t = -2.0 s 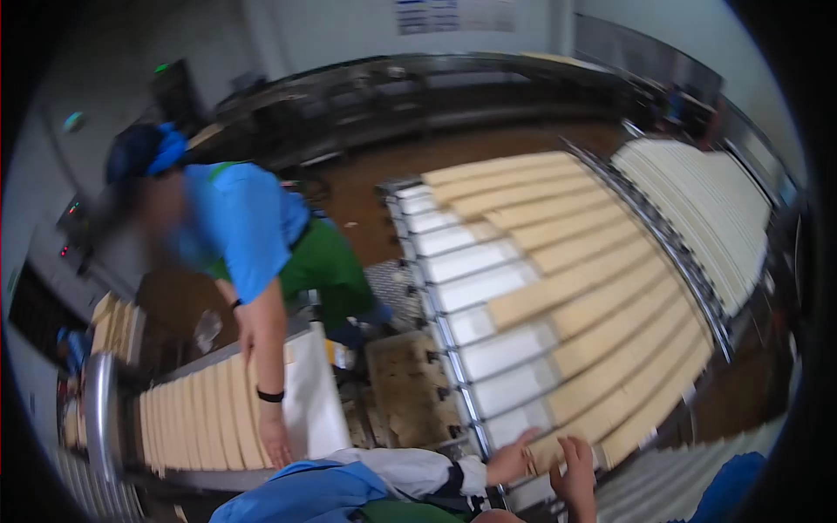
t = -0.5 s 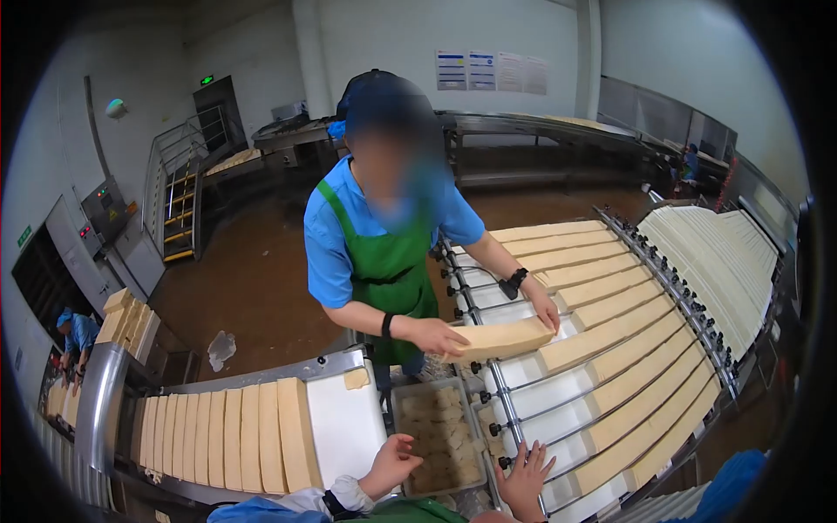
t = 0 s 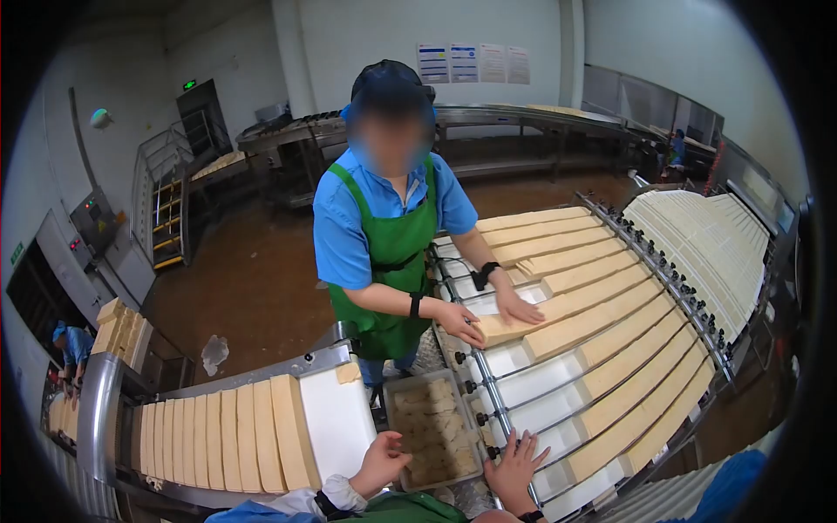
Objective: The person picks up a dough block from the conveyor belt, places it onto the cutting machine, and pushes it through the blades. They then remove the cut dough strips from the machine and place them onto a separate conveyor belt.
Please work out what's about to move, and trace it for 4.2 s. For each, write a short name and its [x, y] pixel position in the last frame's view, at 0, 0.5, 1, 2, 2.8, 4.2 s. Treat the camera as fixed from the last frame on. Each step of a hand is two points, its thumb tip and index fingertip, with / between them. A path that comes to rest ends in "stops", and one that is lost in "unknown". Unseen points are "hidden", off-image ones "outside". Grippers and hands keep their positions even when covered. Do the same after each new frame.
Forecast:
long dough block: [293, 431] [293, 431] [276, 426] [305, 425] [470, 401] [558, 368]
left hand: [411, 455]/[399, 437] [356, 481]/[345, 464] [318, 490]/[297, 473] [333, 479]/[317, 462] [424, 435]/[415, 402] [443, 397]/[425, 380]
right hand: [485, 462]/[516, 433] [426, 412]/[435, 380] [312, 416]/[307, 395] [320, 384]/[336, 365] [520, 400]/[516, 369] [518, 349]/[533, 327]

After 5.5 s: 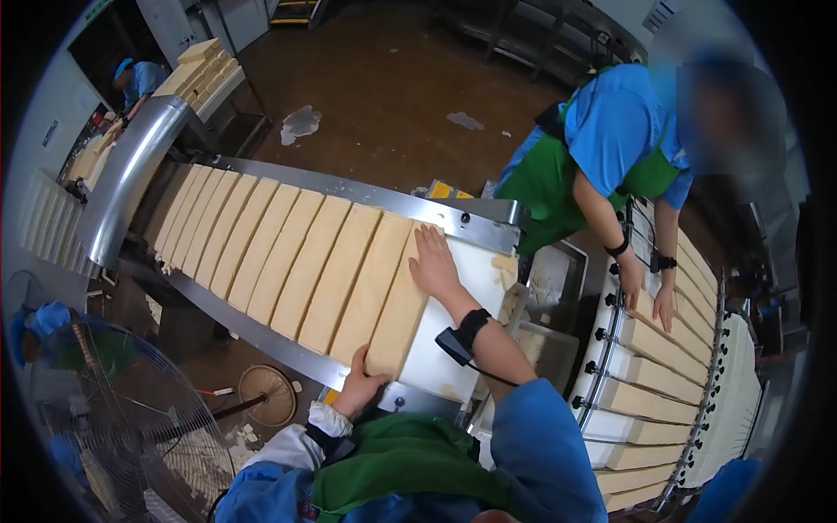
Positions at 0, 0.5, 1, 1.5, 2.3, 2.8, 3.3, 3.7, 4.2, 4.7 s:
long dough block: [403, 307] [409, 314] [459, 333] [574, 419] [624, 433] [635, 441] stops
left hand: [387, 374]/[366, 344] [394, 378]/[378, 347] [415, 376]/[404, 332] [526, 423]/[545, 391] [592, 426]/[595, 403] [576, 409]/[586, 386] [554, 404]/[559, 383] [554, 404]/[557, 386] [545, 404]/[552, 390] [537, 406]/[545, 393]
right hand: [413, 259]/[420, 231] [410, 244]/[424, 229] [492, 344]/[509, 293] [595, 435]/[617, 415] [598, 443]/[604, 445] [597, 450]/[621, 442] [568, 468]/[586, 465] [576, 463]/[604, 464] [584, 475]/[612, 478] [555, 456]/[587, 441]

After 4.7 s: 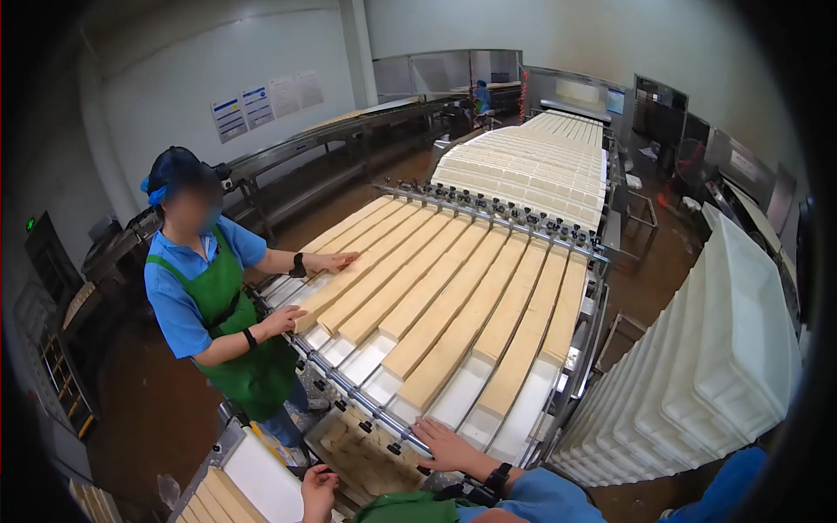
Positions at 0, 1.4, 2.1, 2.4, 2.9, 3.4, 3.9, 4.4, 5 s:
long dough block: [229, 499] [240, 514] [260, 497] [259, 488] [285, 456] [433, 425] [444, 413] [451, 400] [457, 390]
small dough slice: hidden hidden hidden hidden hidden hidden hidden [495, 329] [427, 430]
left hand: [331, 476]/[326, 465] outside outside outside/[268, 522] [300, 501]/[275, 487] [420, 475]/[403, 451] [417, 462]/[403, 442] [424, 448]/[411, 433] [438, 441]/[410, 413]
right hand: [418, 460]/[415, 424] [229, 491]/[216, 473] [244, 461]/[245, 436] [274, 462]/[244, 442] [305, 428]/[289, 417] [481, 395]/[455, 377] [481, 362]/[482, 361] [496, 336]/[502, 327] [429, 422]/[420, 416]

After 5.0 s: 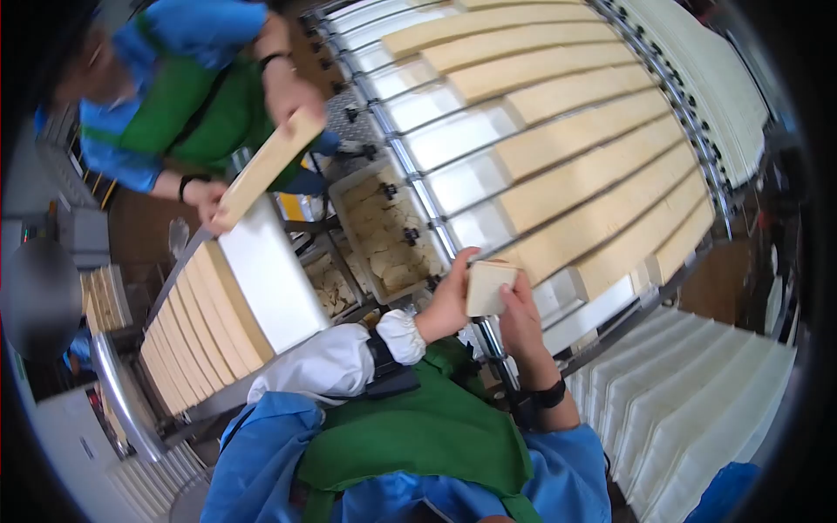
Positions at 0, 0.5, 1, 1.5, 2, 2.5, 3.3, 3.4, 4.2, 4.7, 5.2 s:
long dough block: [232, 307] [232, 307] [237, 301] [235, 306] [250, 287] [331, 271] [580, 343] [586, 338] [637, 311] [607, 313] [607, 313]
long dough block: [199, 329] [199, 329] [199, 329] [199, 329] [199, 329] [199, 329] [199, 329] [199, 329] [199, 329] [199, 329] [247, 299]
small dough slice: [489, 288] [391, 258] hidden hidden hidden hidden hidden hidden hidden hidden hidden
small dough offcut: hidden hidden hidden hidden hidden hidden hidden hidden [541, 365] [352, 274] hidden
left hand: [491, 303]/[478, 248] [330, 295]/[298, 268] [259, 358]/[243, 347] [253, 370]/[245, 343] [265, 354]/[239, 326] [300, 323]/[276, 287] [519, 397]/[524, 358] [528, 387]/[527, 354] [534, 354]/[537, 348] [330, 321]/[316, 298] [257, 364]/[243, 359]
right hand: [501, 287]/[492, 267] [402, 271]/[405, 241] [212, 276]/[199, 256] [204, 271]/[200, 253] [240, 252]/[244, 209] [387, 259]/[374, 224] [619, 276]/[637, 276] [627, 267]/[640, 280] [561, 347]/[587, 304] [499, 297]/[510, 254] [228, 285]/[216, 263]

